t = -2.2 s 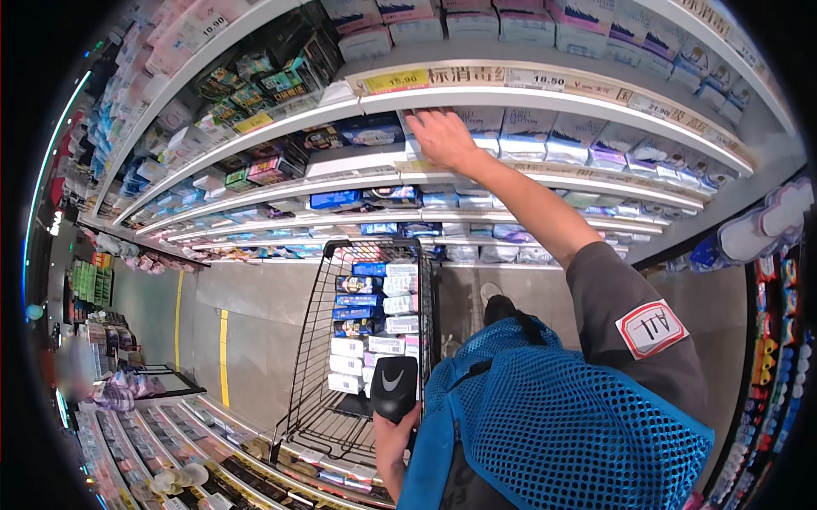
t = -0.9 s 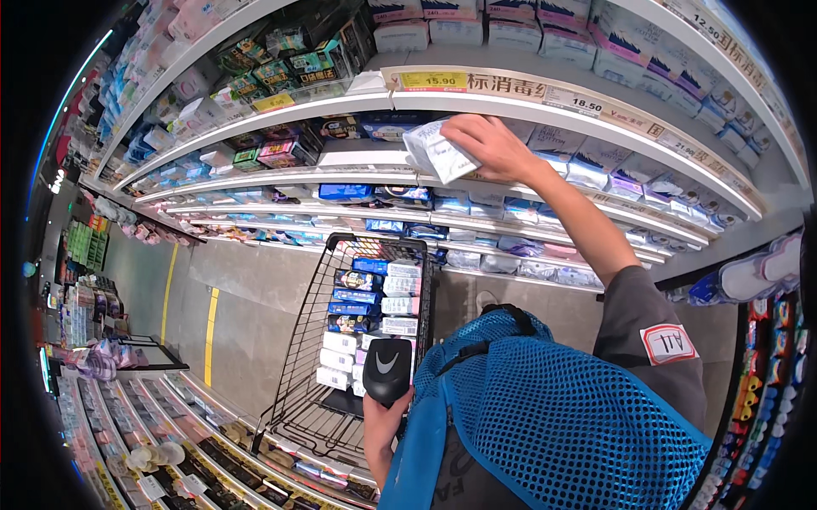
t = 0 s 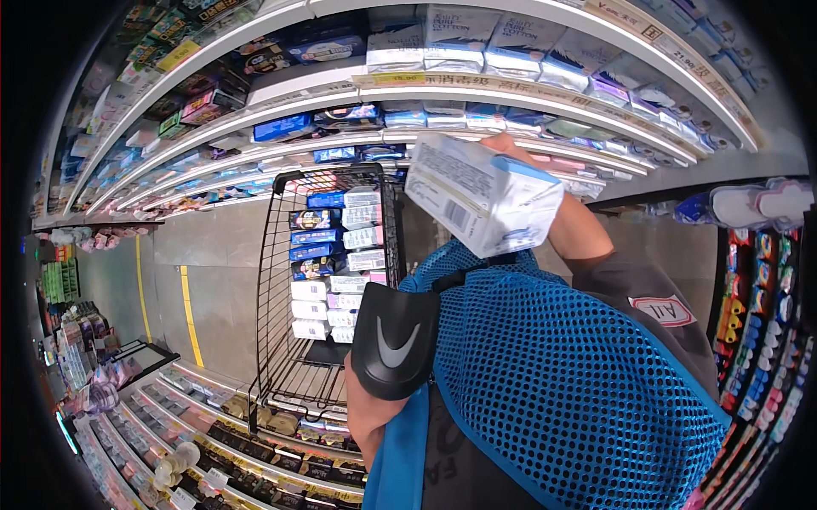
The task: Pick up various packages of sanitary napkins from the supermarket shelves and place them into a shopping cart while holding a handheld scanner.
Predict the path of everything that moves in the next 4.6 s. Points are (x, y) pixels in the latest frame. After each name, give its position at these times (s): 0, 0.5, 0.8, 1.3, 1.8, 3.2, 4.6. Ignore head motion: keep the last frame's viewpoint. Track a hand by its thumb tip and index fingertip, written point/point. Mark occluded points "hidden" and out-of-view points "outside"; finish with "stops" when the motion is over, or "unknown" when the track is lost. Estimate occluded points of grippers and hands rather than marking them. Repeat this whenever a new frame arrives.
black handheld barcode scanner: (394, 340) (423, 359) (423, 352) (373, 349) (355, 400) (340, 400) (360, 316)
white and blue sanitary napkin pack: (483, 194) (472, 207) (466, 214) (451, 175) (342, 246) (304, 200) (304, 200)
left hand: (415, 380)/(382, 332) (439, 392)/(427, 346) (423, 394)/(416, 348) (395, 377)/(384, 364) (380, 406)/(368, 400) (367, 404)/(351, 403) (391, 338)/(371, 320)

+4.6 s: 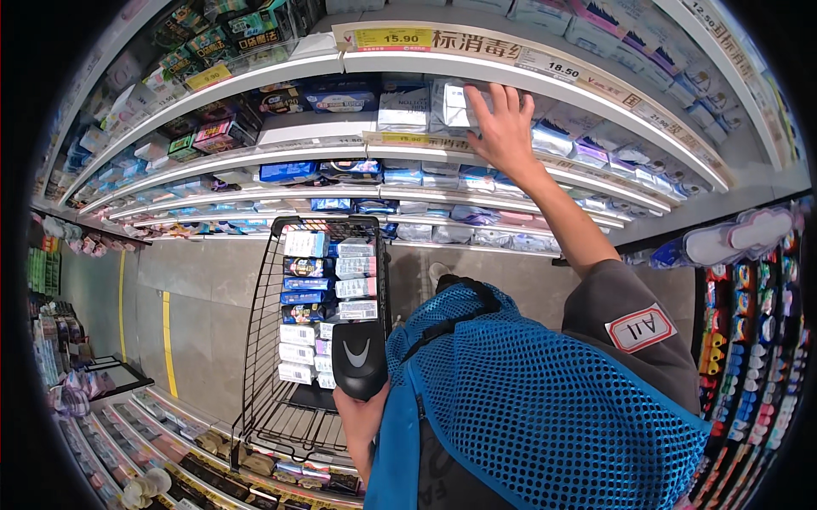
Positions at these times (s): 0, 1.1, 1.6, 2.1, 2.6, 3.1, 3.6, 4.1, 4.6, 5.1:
black handheld barcode scanner: (359, 358) (352, 387) (380, 419) (387, 445) (382, 440) (351, 381) (374, 361) (378, 355) (374, 352) (379, 387)
white and blue sanitary napkin pack: (457, 106) (378, 328) (342, 329) (361, 387) (361, 392) hidden hidden hidden hidden hidden
white and blue sanitary napkin pack: (403, 111) (403, 111) (403, 111) (403, 111) (403, 111) (403, 111) (399, 111) (400, 104) (414, 175) (420, 231)
left hand: (388, 379)/(368, 363) (379, 407)/(359, 387) (406, 432)/(377, 418) (405, 450)/(383, 445) (401, 450)/(378, 439) (378, 395)/(364, 387) (402, 378)/(386, 364) (406, 370)/(392, 359) (402, 371)/(385, 356) (412, 411)/(376, 383)
right hand: (477, 129)/(469, 91) (417, 332)/(391, 318) (346, 321)/(346, 310) (353, 401)/(347, 379) (383, 385)/(376, 378) (405, 189)/(399, 179) (410, 134)/(399, 80) (417, 127)/(406, 76) (441, 216)/(446, 150) (455, 281)/(434, 190)

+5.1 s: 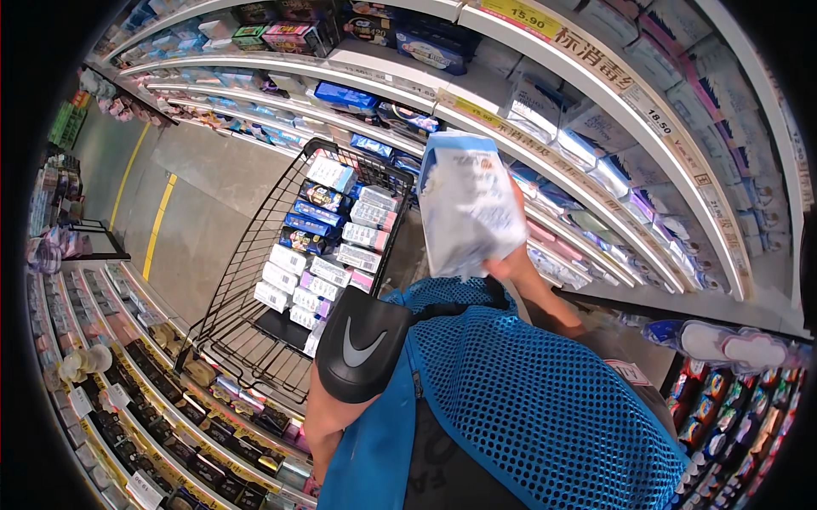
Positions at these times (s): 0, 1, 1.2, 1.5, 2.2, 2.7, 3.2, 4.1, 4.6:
black handheld barcode scanner: (361, 344) (367, 305) (371, 329) (337, 368) (333, 423) (317, 400) (359, 297) (393, 299) (397, 305)
white and blue sanitary napkin pack: (468, 204) (410, 220) (367, 238) (306, 298) (292, 330) stops
white and blue sanitary napkin pack: (581, 138) (581, 138) (581, 138) (581, 138) (581, 138) (581, 138) (581, 138) (598, 150) (581, 209)
left hand: (386, 381)/(359, 339) (389, 355)/(376, 318) (390, 369)/(369, 330) (364, 399)/(332, 364) (357, 437)/(341, 426) (340, 415)/(328, 405) (375, 333)/(364, 309) (410, 337)/(398, 312) (414, 348)/(403, 316)
right hand: (482, 267)/(492, 172) (466, 211)/(414, 204) (389, 233)/(380, 227) (309, 289)/(320, 284) (278, 308)/(302, 313) (313, 310)/(319, 309) (564, 187)/(573, 172) (588, 172)/(601, 147) (564, 248)/(603, 203)

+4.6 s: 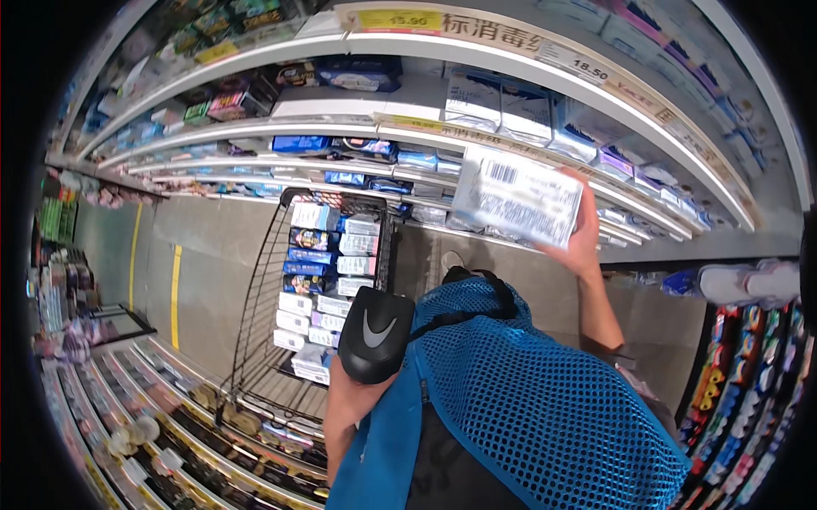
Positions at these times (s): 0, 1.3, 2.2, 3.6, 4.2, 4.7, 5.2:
black handheld barcode scanner: (375, 334) (339, 425) (349, 431) (363, 329) (362, 323) (350, 359) (376, 355)
white and blue sanitary napkin pack: (517, 196) (277, 345) (281, 355) stops
white and blue sanitary napkin pack: (472, 102) hidden hidden (464, 108) (473, 109) (456, 240) (441, 278)
left hand: (400, 370)/(385, 342) (358, 435)/(343, 426) (367, 442)/(360, 439) (386, 352)/(375, 337) (387, 349)/(377, 333) (376, 389)/(358, 357) (391, 389)/(367, 351)
right hand: (525, 236)/(554, 176) (273, 344)/(267, 320) (286, 353)/(287, 335) (464, 96)/(476, 71) (473, 128)/(494, 80) (513, 238)/(457, 160) (446, 232)/(431, 242)

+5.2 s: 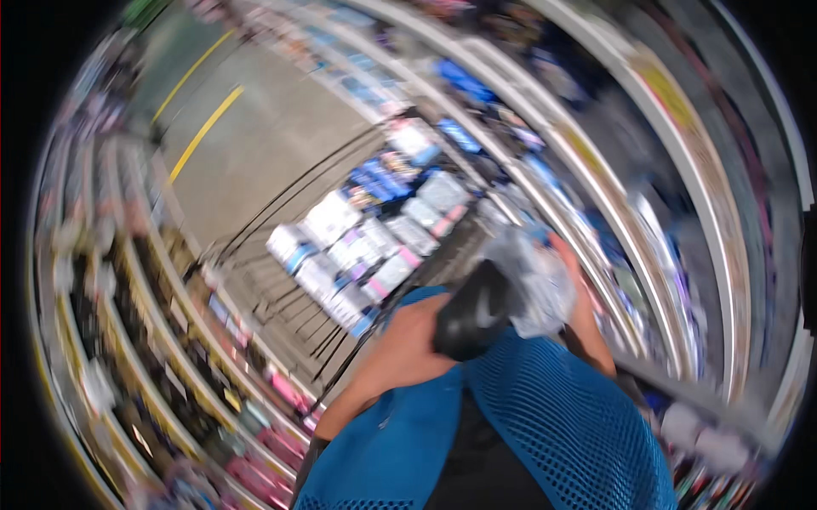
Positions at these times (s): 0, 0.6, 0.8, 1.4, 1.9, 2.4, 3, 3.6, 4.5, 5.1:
black handheld barcode scanner: (474, 312) (375, 343) (359, 350) (363, 320) (463, 256) (468, 265) (463, 277) (421, 321) (496, 321) (406, 315)
white and blue sanitary napkin pack: (530, 280) (384, 251) (367, 282) hidden hidden hidden hidden hidden (374, 288) (374, 288)
white and blue sanitary napkin pack: (676, 251) (676, 251) (676, 251) (676, 251) (676, 251) (681, 256) (654, 296) (590, 261) (526, 219) (395, 214)
left hand: (465, 351)/(468, 303) (387, 373)/(376, 347) (374, 379)/(359, 347) (377, 348)/(363, 328) (466, 295)/(460, 267) (470, 301)/(464, 270) (469, 315)/(463, 275) (418, 364)/(420, 316) (486, 353)/(486, 310) (411, 354)/(396, 330)
right hand: (554, 248)/(534, 245) (382, 250)/(390, 207) (369, 298)/(363, 253) (418, 255)/(412, 249) (688, 289)/(701, 281) (677, 274)/(692, 260) (633, 326)/(678, 307) (602, 305)/(617, 248) (559, 233)/(535, 223) (403, 216)/(417, 195)

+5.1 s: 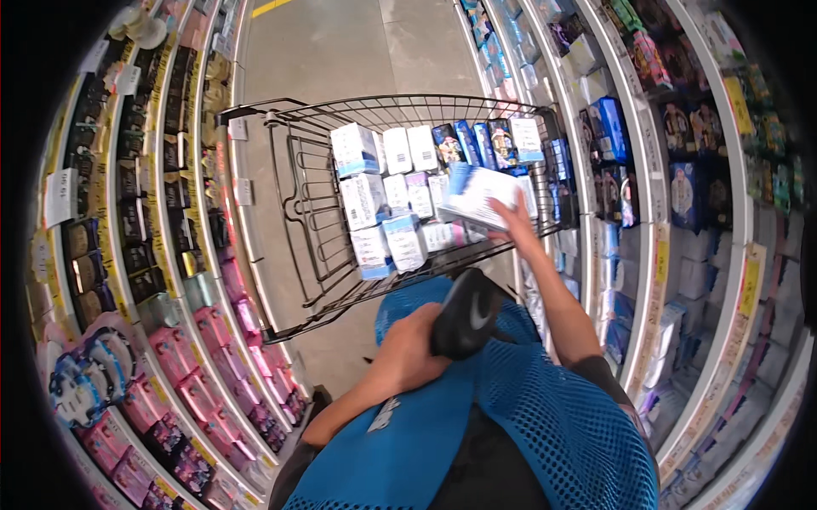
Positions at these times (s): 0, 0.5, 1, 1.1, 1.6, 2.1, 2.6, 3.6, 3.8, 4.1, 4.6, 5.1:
black handheld barcode scanner: (467, 314) (373, 326) (358, 307) (372, 303) (456, 256) (519, 283) (514, 294) (560, 376) (556, 392) (554, 383) (545, 374) (562, 331)
white and blue sanitary napkin pack: (483, 196) (403, 193) (395, 194) (404, 196) stops
white and blue sanitary napkin pack: (668, 340) (668, 340) (668, 340) (668, 340) (668, 340) (665, 335) (662, 308) (600, 371) (603, 367) (627, 359) (629, 351) (618, 333)
left hand: (452, 354)/(447, 321) (376, 360)/(369, 322) (365, 339)/(361, 307) (375, 336)/(373, 301) (440, 293)/(438, 251) (499, 320)/(508, 284) (496, 327)/(506, 299) (540, 403)/(565, 373) (537, 416)/(565, 384) (533, 410)/(562, 376) (527, 400)/(555, 363) (537, 365)/(560, 334)
right hand: (491, 204)/(507, 191) (381, 178)/(407, 164) (408, 200)/(421, 183) (427, 200)/(436, 181) (570, 309)/(579, 293) (672, 324)/(683, 330) (671, 299)/(678, 312) (614, 373)/(609, 339) (612, 369)/(606, 340) (619, 387)/(629, 343) (596, 367)/(645, 353) (595, 344)/(637, 326)

